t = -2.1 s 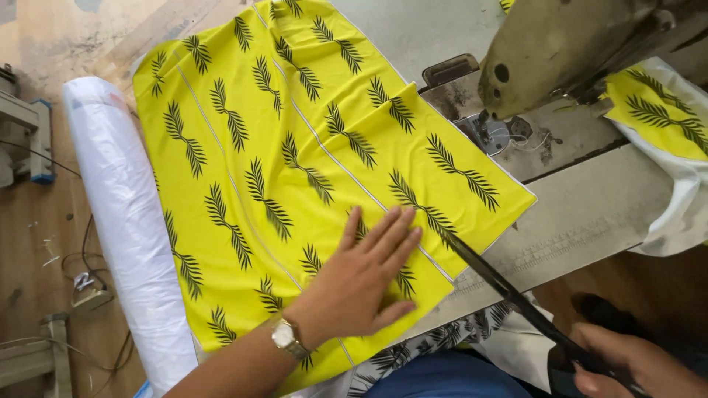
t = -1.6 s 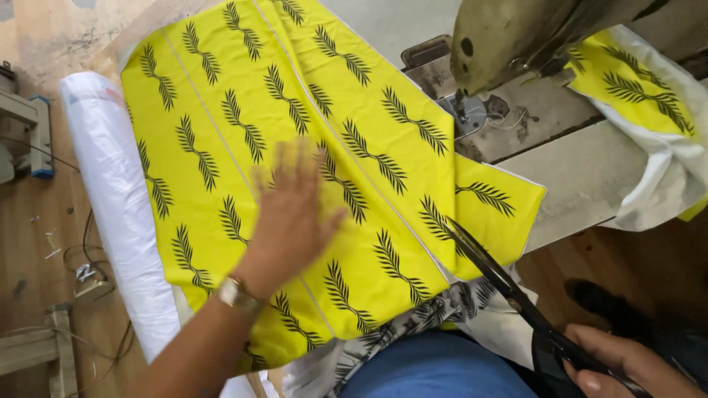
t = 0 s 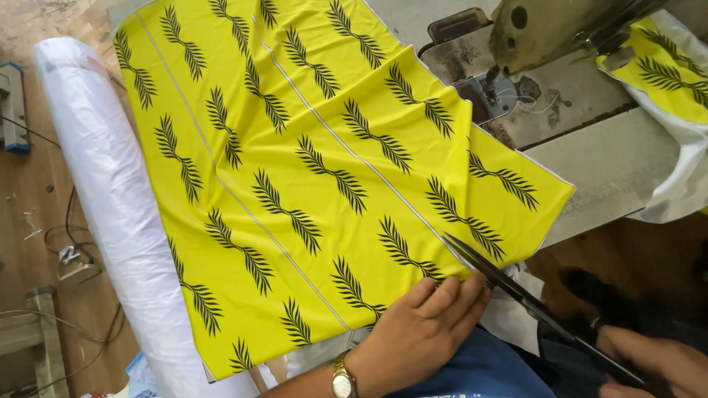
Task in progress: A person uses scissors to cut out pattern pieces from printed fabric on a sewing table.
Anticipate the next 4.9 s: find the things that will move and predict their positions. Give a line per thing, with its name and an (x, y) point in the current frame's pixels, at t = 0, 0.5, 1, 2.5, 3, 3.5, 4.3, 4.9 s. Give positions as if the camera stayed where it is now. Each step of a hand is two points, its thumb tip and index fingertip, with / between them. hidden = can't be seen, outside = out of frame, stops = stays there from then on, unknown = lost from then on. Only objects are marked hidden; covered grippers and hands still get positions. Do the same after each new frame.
black tailor's scissors: (533, 306) (508, 297) (500, 292) (487, 274) (479, 271) (456, 239) (428, 205) (404, 184)
left hand: (466, 320)/(488, 293) (464, 319)/(485, 292) (462, 324)/(483, 299) (463, 348)/(482, 279) (462, 351)/(489, 286) stops
right hand: (588, 382)/(612, 381) (528, 353)/(524, 336) (510, 336)/(524, 336) (489, 310)/(498, 316) (483, 302)/(500, 310) (456, 266)/(492, 278) (426, 230)/(469, 236) (394, 203)/(443, 209)

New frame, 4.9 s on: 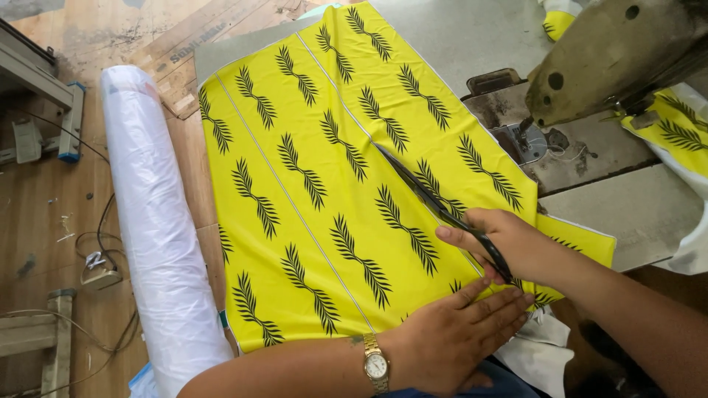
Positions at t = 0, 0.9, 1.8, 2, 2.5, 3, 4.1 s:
black tailor's scissors: (445, 213) (432, 187) (408, 162) (401, 159) (382, 131) (364, 109) (325, 63)
left hand: (494, 385)/(528, 320) (339, 167)/(319, 126) (449, 251)/(432, 189) (448, 251)/(432, 191) (445, 250)/(432, 188) (441, 248)/(430, 184) (439, 244)/(428, 183)
right hand: (435, 230)/(481, 239) (426, 198)/(458, 223) (393, 172)/(425, 193) (384, 169)/(413, 188) (362, 139)/(398, 160) (346, 117)/(379, 136) (308, 75)/(342, 92)

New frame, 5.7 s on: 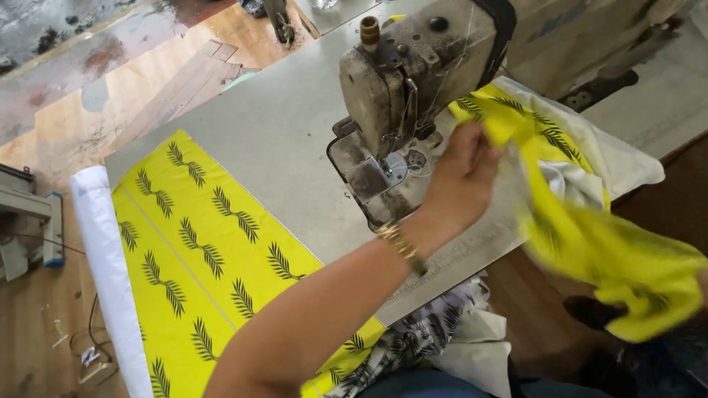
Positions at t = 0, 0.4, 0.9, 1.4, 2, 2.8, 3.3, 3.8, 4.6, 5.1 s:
black tailor's scissors: hidden hidden hidden hidden (455, 355) (435, 349) (428, 330) (400, 325) (391, 322) (375, 305)
yellow leaf-print fabric: (210, 271) (210, 271) (257, 241) (273, 211) stops
yellow leaf-print fabric panel: (581, 243) (518, 182) stops
left hand: (493, 149)/(491, 131) (334, 253)/(315, 218) (248, 147)/(210, 130) (252, 168)/(244, 149) (322, 304)/(275, 242) (338, 325)/(276, 251) (356, 369)/(362, 326) outside/(370, 309) outside/(385, 326) outside/(385, 333)

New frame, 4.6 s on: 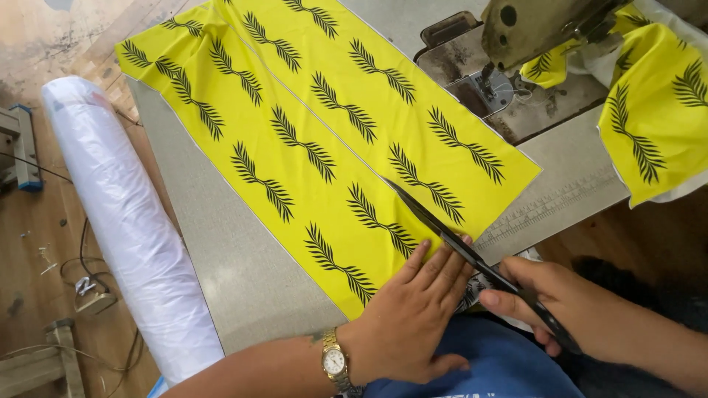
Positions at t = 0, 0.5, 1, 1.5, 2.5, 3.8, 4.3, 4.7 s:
black tailor's scissors: (478, 262) (462, 243) (441, 219) (431, 198) (416, 193) (395, 169) (380, 164) (360, 152)
left hand: (474, 367)/(477, 266) (471, 373)/(475, 272) (473, 373)/(477, 269) (440, 263)/(434, 195) (470, 303)/(468, 233) (450, 259)/(433, 195) (443, 258)/(428, 196) (451, 274)/(436, 205)
right hand: (476, 297)/(512, 308) (462, 275)/(497, 281) (442, 250)/(483, 249) (431, 213)/(464, 232) (413, 217)/(454, 224) (393, 185)/(429, 206) (368, 182)/(407, 196) (344, 167)/(388, 188)

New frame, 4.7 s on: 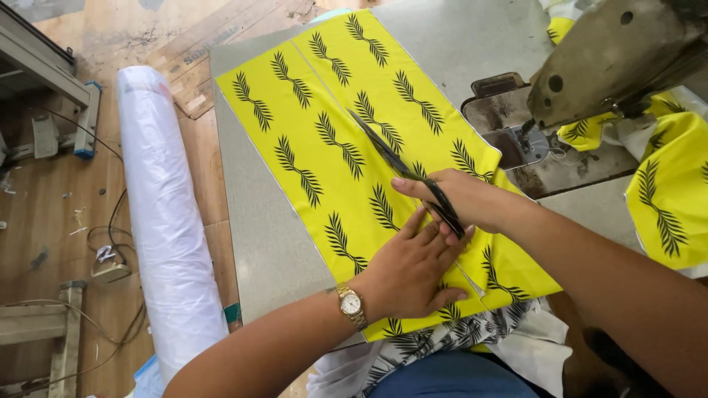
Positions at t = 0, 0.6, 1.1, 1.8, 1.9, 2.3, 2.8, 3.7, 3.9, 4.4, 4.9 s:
black tailor's scissors: (408, 175) (388, 152) (373, 131) (352, 107) (352, 107) (340, 95) (328, 76) (424, 124) (430, 183) (600, 239) outside
yellow leaf-print fabric: (387, 171) (387, 171) (387, 171) (387, 171) (387, 171) (387, 171) (387, 171) (386, 180) (388, 181) (481, 255) (650, 199)
left hand: (472, 302)/(467, 236) (474, 300)/(479, 234) (475, 301)/(481, 236) (474, 301)/(479, 235) (474, 301)/(478, 236) (472, 303)/(477, 238) (474, 307)/(479, 240) (323, 137)/(344, 94) (297, 113)/(347, 72) (461, 238)/(457, 251) (676, 176)/(651, 131)
right hand: (392, 184)/(427, 211) (373, 160)/(413, 190) (359, 139)/(397, 168) (338, 114)/(373, 135) (339, 116)/(374, 134) (325, 100)/(352, 123) (311, 81)/(341, 103) (412, 190)/(454, 179) (411, 242)/(456, 220) (579, 278)/(603, 261) outside

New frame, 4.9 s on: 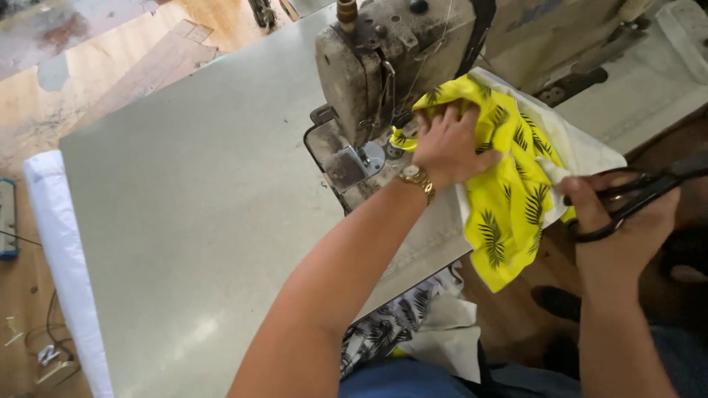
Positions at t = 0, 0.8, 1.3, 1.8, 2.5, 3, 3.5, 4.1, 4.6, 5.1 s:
black tailor's scissors: (653, 186) (500, 153) (491, 165) stops
yellow leaf-print fabric: (503, 177) (508, 161) stops
white fabric with black palm print: (393, 321) (393, 321) (393, 321) (393, 321) outside (386, 365) (397, 359) (227, 318) (237, 264) (275, 291)
left hand: (504, 156)/(481, 119) (408, 300)/(399, 259) outside outside outside outside/(368, 389) (315, 367)/(285, 388) outside (66, 253)/outside (236, 269)/(191, 230)
right hand: (569, 170)/(611, 181) (501, 193)/(542, 178) unknown

